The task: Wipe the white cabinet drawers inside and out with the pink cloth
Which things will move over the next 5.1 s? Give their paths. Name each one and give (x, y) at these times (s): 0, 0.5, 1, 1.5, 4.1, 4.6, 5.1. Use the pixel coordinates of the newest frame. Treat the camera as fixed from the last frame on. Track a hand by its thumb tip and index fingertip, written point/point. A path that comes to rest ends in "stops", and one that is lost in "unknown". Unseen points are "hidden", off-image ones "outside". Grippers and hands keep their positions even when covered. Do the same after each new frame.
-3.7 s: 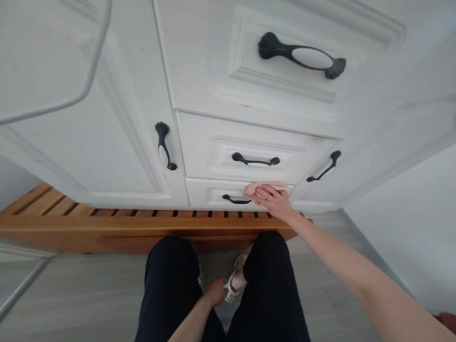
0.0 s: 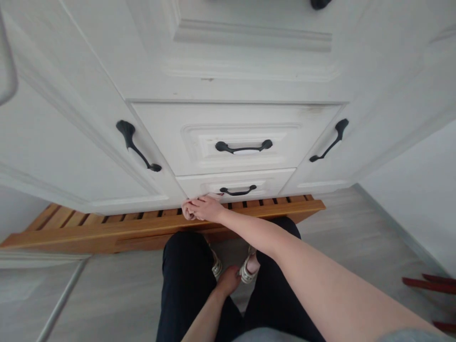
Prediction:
pink cloth: (194, 206) (246, 202) (282, 205) (287, 178) hidden (266, 274) hidden
white drawer with black handle: (242, 142) (242, 142) (242, 142) (242, 142) (240, 140) (245, 163) (253, 188)
left hand: (244, 275)/(241, 274) (244, 276)/(241, 275) (243, 279)/(239, 276) (241, 279)/(238, 277) (258, 156)/(255, 150) (265, 175)/(258, 171) (270, 221)/(274, 204)
right hand: (194, 212)/(190, 211) (249, 205)/(245, 207) (285, 203)/(282, 202) (288, 179)/(285, 174) unknown

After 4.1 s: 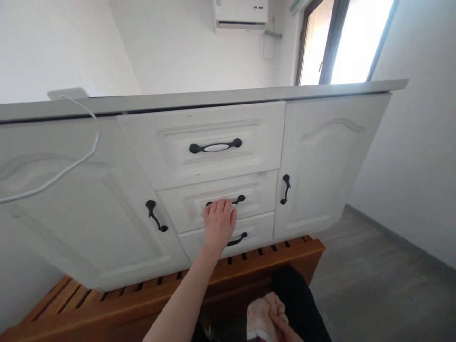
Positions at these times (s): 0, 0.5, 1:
white drawer with black handle: (222, 199) (225, 214) (227, 231)
left hand: (234, 209)/(233, 204) (238, 223)/(234, 220) (239, 256)/(241, 243)

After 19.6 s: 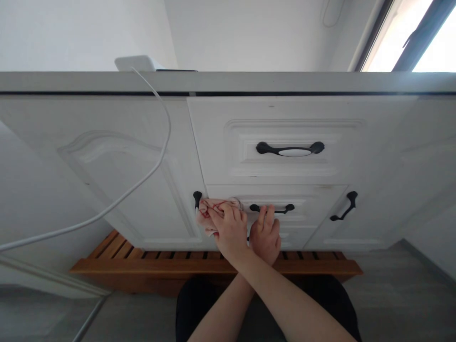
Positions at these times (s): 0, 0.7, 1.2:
pink cloth: (216, 213) (230, 231) (272, 233)
left hand: (272, 233)/(278, 221) (276, 298)/(277, 285) outside/(256, 339)
right hand: (215, 229)/(208, 210) (233, 239)/(224, 230) (281, 243)/(267, 230)

